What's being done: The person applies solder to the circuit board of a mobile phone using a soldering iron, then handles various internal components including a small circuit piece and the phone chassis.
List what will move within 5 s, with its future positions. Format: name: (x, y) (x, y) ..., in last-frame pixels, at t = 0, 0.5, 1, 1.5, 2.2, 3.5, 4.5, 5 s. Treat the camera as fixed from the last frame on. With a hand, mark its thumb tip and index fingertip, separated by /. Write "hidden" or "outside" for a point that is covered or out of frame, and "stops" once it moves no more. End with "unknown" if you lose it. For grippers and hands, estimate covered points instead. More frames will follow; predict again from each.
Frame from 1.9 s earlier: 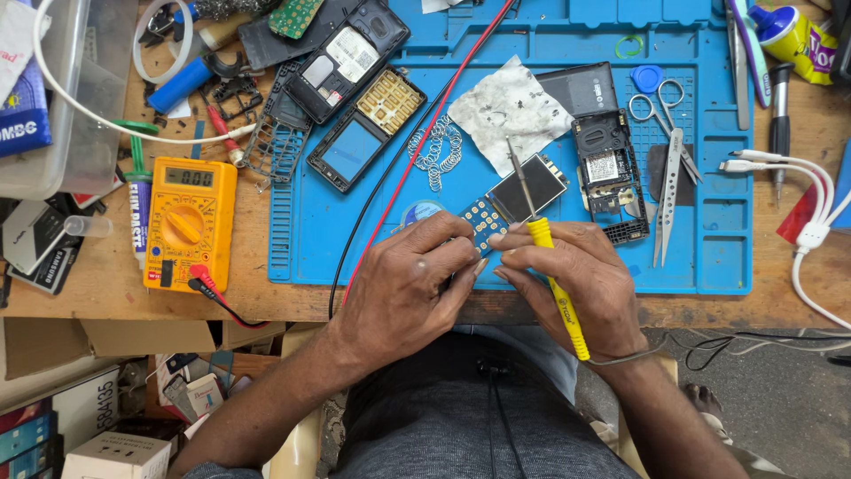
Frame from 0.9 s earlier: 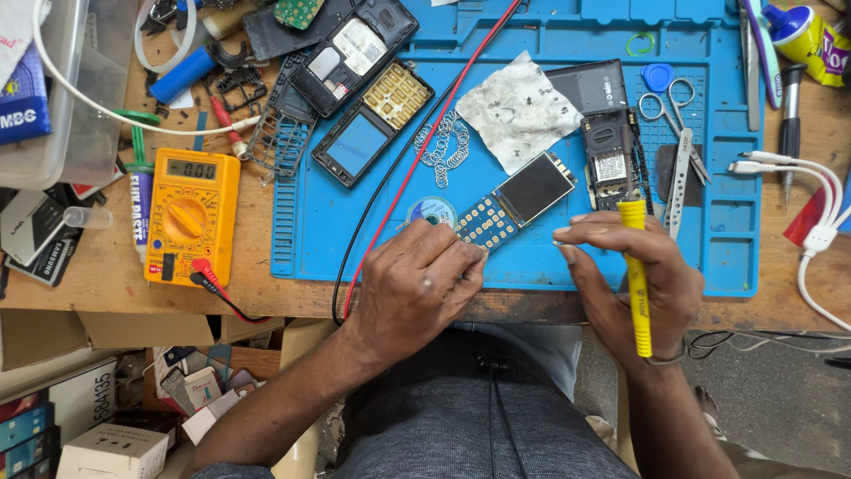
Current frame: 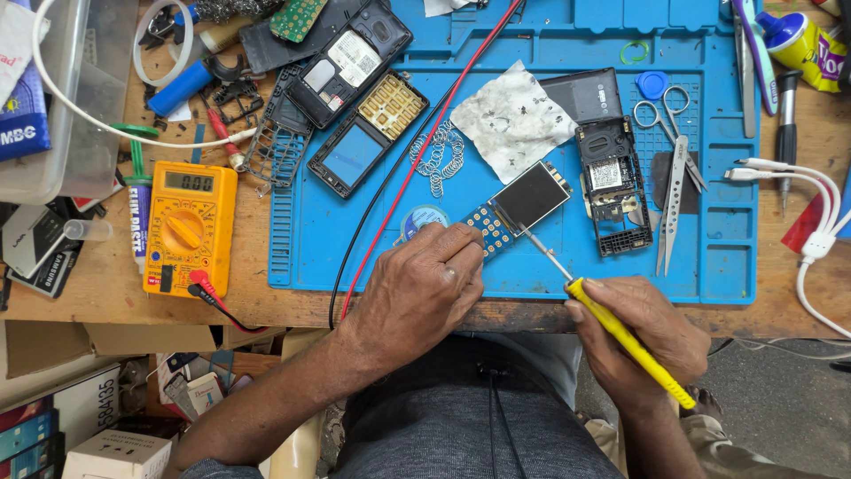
yellow soldering iron: (601, 311) (588, 322) (586, 323) (591, 322) hidden (572, 329) stops
left hand: (479, 274)/(474, 260) (477, 277)/(474, 258) (478, 277)/(474, 258) (478, 276)/(474, 259) (478, 276)/(474, 259) (477, 275)/(473, 260) (458, 292)/(484, 245) (457, 290)/(482, 243)
right hand: (573, 296)/(591, 280) (554, 301)/(567, 286) stops

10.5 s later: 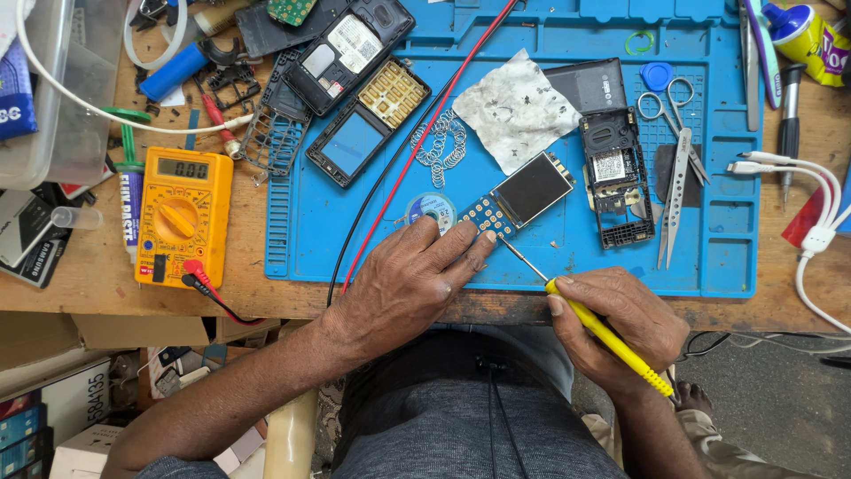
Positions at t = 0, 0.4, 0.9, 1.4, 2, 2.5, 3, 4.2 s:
yellow soldering iron: (585, 315) (595, 314) (609, 311) (622, 281) (552, 223) (571, 221) (582, 245) (584, 218)
phone circuit board with screen: (513, 204) (512, 203) (513, 204) (514, 207) (505, 207) (522, 242) (525, 242) (529, 232)
left hand: (457, 273)/(489, 234) (457, 276)/(487, 234) (464, 271)/(485, 234) (440, 277)/(449, 255) (439, 280)/(443, 262) (455, 223)/(439, 219) (450, 235)/(436, 204) (465, 209)/(450, 176)
right hand: (553, 293)/(565, 277) (563, 289)/(574, 275) (583, 285)/(595, 274) (580, 264)/(588, 235) (543, 234)/(512, 213) (548, 229)/(527, 214) (548, 243)/(538, 227) (537, 228)/(537, 197)

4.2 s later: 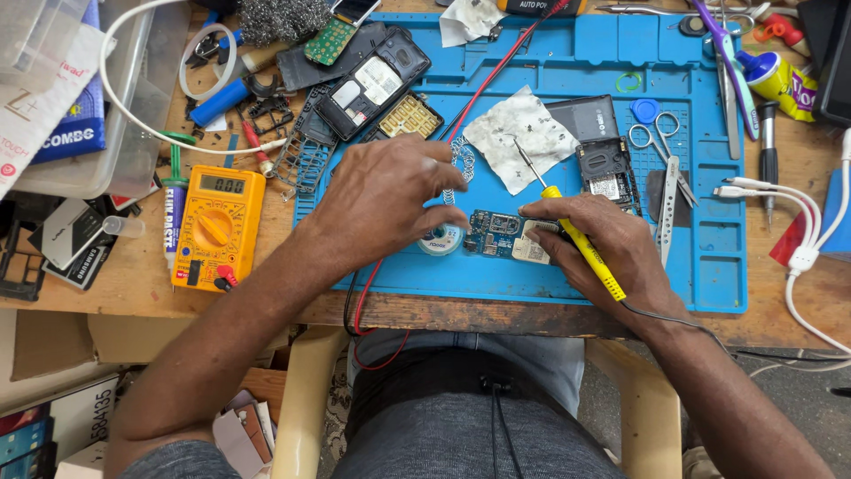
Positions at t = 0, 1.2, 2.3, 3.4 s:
yellow soldering iron: (572, 228) (585, 201) (543, 219) (631, 277)
left hand: (467, 219)/(454, 191) (513, 166)/(513, 155) (454, 250)/(486, 223) (449, 259)/(479, 223)
right hand: (532, 238)/(530, 209) (523, 221)/(539, 174) (511, 227)/(508, 205) (599, 260)/(606, 241)

